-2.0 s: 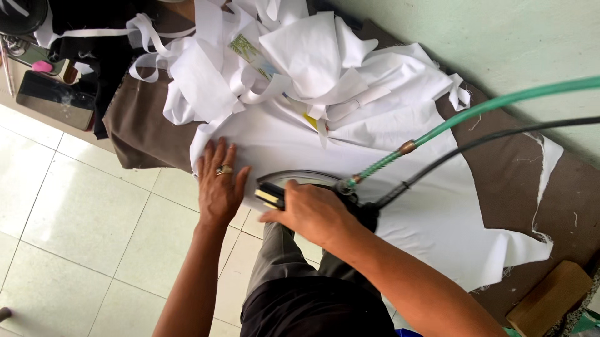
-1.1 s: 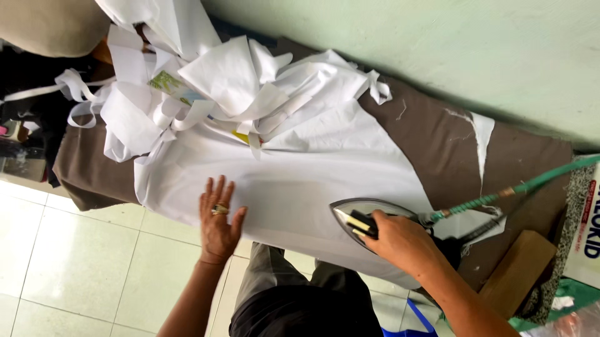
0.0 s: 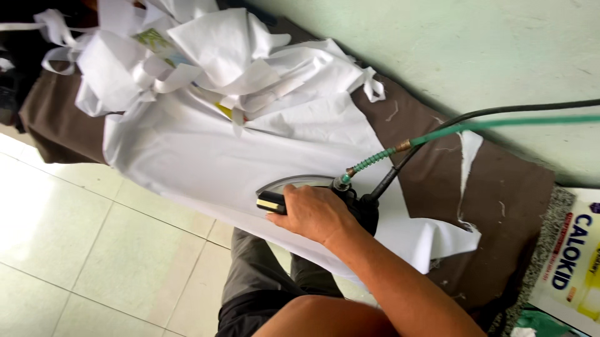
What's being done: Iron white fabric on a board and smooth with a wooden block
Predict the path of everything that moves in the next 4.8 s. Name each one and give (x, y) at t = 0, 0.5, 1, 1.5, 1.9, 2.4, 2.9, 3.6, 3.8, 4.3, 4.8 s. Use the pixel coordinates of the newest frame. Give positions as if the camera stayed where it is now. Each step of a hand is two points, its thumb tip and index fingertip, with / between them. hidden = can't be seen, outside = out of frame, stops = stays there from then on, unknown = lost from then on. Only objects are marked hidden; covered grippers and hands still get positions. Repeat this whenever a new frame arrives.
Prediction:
steam iron with black handle: (317, 201) (205, 178) (276, 205) (431, 224) (476, 168) (448, 168) stops
wooden block: (302, 276) (120, 275) (212, 174) (322, 230) (318, 206) (261, 193) (226, 180) (340, 133) (346, 127) (352, 132) (356, 105)
long narrow white strip: hidden hidden hidden hidden hidden hidden hidden hidden hidden (253, 110) (247, 134)
curled wide white strip: (171, 80) (171, 80) (171, 80) (171, 80) (171, 80) (171, 80) (171, 80) (168, 20) outside (157, 57) (157, 57)
left hand: (386, 291)/(388, 277) (98, 273)/(130, 277) (206, 195)/(204, 157) (326, 255)/(347, 232) (331, 221)/(330, 196) (275, 196)/(267, 185) (201, 143)/(202, 136) (171, 20)/(166, 8) outside (263, 105)/(258, 101) (169, 69)/(172, 66)
right hand: (267, 217)/(293, 205) (182, 195)/(196, 191) (280, 233)/(284, 227) (419, 231)/(424, 219) (461, 183)/(474, 189) (444, 205)/(454, 208) (237, 202)/(248, 171) (339, 164)/(359, 147) (348, 159)/(365, 143) (327, 180)/(339, 165) (348, 127)/(371, 103)

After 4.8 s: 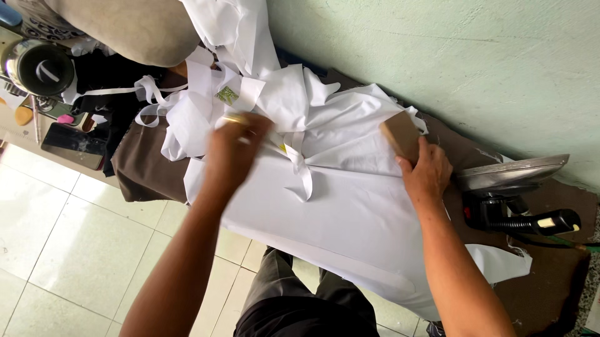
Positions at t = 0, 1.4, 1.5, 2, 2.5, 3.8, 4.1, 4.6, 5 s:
wooden block: (406, 140) (424, 150) stops
long narrow white strip: (300, 173) (300, 173) (300, 173) (349, 170) (355, 244) (415, 222) (333, 232) (326, 231) (309, 225)
left hand: (268, 127)/(270, 124) (277, 213)/(266, 177) (277, 211)/(264, 177) (368, 208)/(367, 203) (291, 214)/(290, 212) (357, 230)/(354, 227) (290, 215)/(283, 210) (285, 219)/(276, 216) (356, 268)/(359, 257)
right hand: (398, 160)/(420, 138) (409, 274)/(439, 257) (438, 277)/(474, 270) (415, 212)/(420, 190) (417, 277)/(415, 284) (491, 226)/(492, 222) (403, 260)/(405, 256) (398, 256)/(405, 262) (396, 255)/(404, 262)

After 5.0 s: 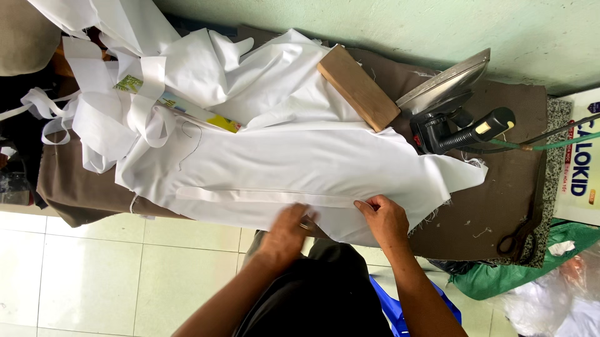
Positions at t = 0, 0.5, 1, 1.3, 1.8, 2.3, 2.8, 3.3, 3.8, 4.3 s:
steam iron with black handle: (450, 108) (450, 108) (450, 108) (450, 108) (450, 108) (450, 108) (450, 107) (441, 215) (397, 231) (384, 222)
left hand: (317, 226)/(317, 214) (351, 233)/(347, 205) (354, 233)/(350, 205) (355, 232)/(353, 206) (359, 230)/(357, 206) (360, 230)/(362, 206) (360, 234)/(361, 206) (359, 233)/(358, 204) (349, 235)/(345, 210) (317, 234)/(300, 201)
right hand: (355, 202)/(366, 206) (367, 236)/(371, 215) (366, 232)/(371, 206) (366, 232)/(369, 206) (367, 231)/(370, 205) (367, 231)/(370, 205) (440, 137)/(459, 125) (448, 210)/(454, 213) (384, 242)/(408, 237) (370, 236)/(393, 223)

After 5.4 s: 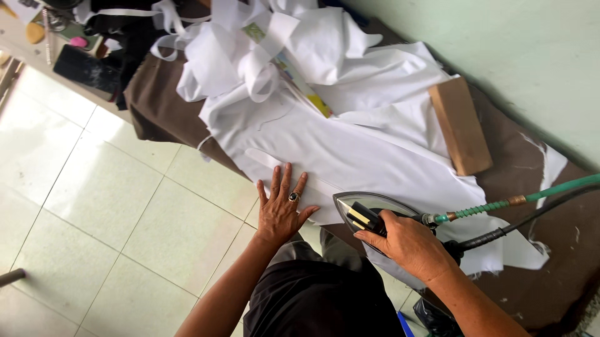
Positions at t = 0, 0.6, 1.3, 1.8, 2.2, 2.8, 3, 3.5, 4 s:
steam iron with black handle: (386, 223) (424, 248) (375, 219) (344, 204) (334, 201) (324, 191) (317, 190) (313, 187) (418, 240)
left hand: (318, 208)/(305, 174) (314, 203)/(304, 170) (314, 204)/(304, 170) (301, 197)/(285, 166) (294, 191)/(277, 163) (288, 188)/(272, 160) (284, 184)/(272, 160) (276, 160)/(263, 135) (285, 169)/(261, 136)
right hand: (359, 237)/(388, 231) (411, 264)/(435, 260) (350, 226)/(373, 220) (323, 207)/(347, 202) (313, 203)/(340, 199) (298, 193)/(326, 189) (292, 192)/(321, 186) (288, 184)/(315, 181) (408, 255)/(431, 251)

